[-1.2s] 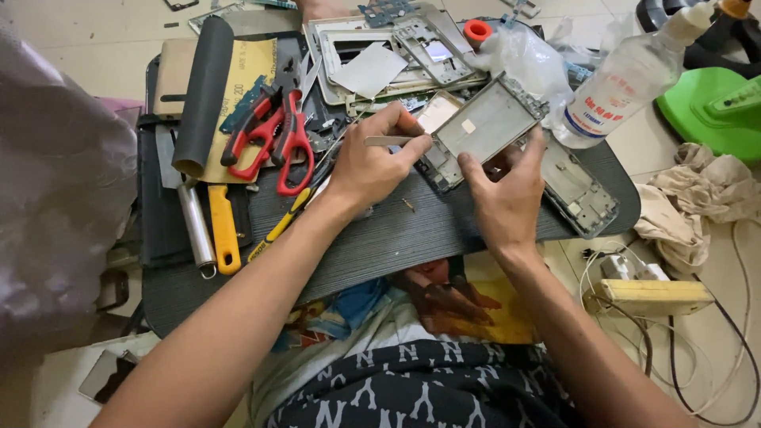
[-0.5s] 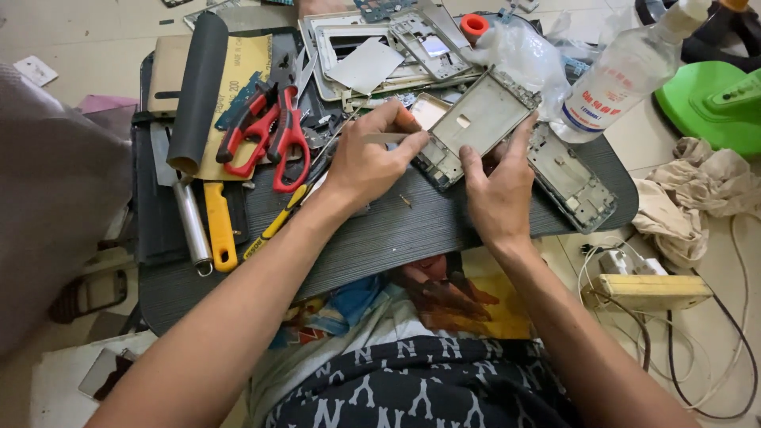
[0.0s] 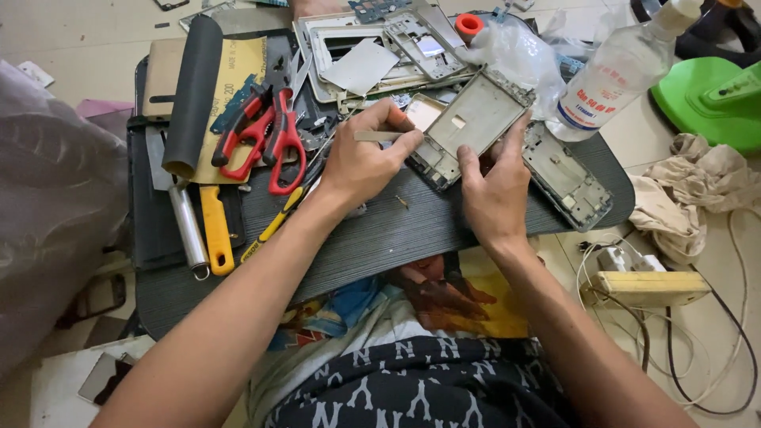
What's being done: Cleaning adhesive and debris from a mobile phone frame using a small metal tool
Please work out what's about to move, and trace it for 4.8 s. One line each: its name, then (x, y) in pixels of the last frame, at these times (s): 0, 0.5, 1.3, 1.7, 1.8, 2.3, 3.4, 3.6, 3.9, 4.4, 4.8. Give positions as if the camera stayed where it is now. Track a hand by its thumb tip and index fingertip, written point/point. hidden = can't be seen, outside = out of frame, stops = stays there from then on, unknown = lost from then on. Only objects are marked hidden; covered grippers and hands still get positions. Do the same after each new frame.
silver phone frame: (471, 127) (463, 139) (449, 153) stops
right hand: (464, 150)/(530, 111) (483, 146)/(517, 107) (474, 163)/(489, 115) stops

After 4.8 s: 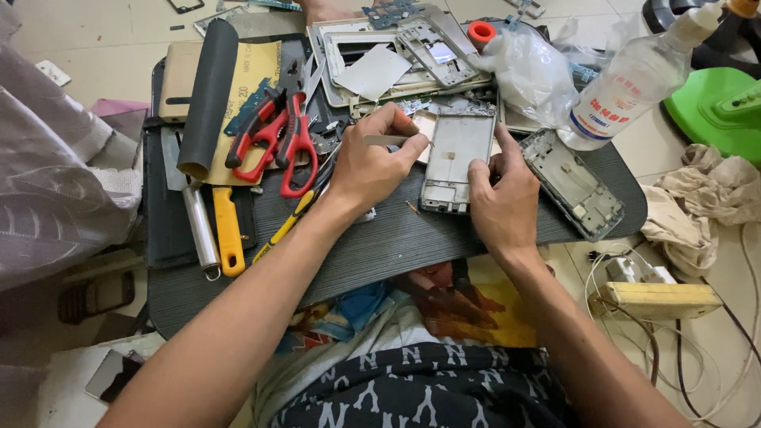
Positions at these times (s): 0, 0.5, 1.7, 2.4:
left hand: (422, 141)/(416, 138) (421, 140)/(416, 139) (415, 142)/(411, 139) (410, 145)/(402, 146)
right hand: (480, 169)/(500, 125) (482, 167)/(495, 126) (446, 195)/(474, 137) (427, 187)/(465, 138)

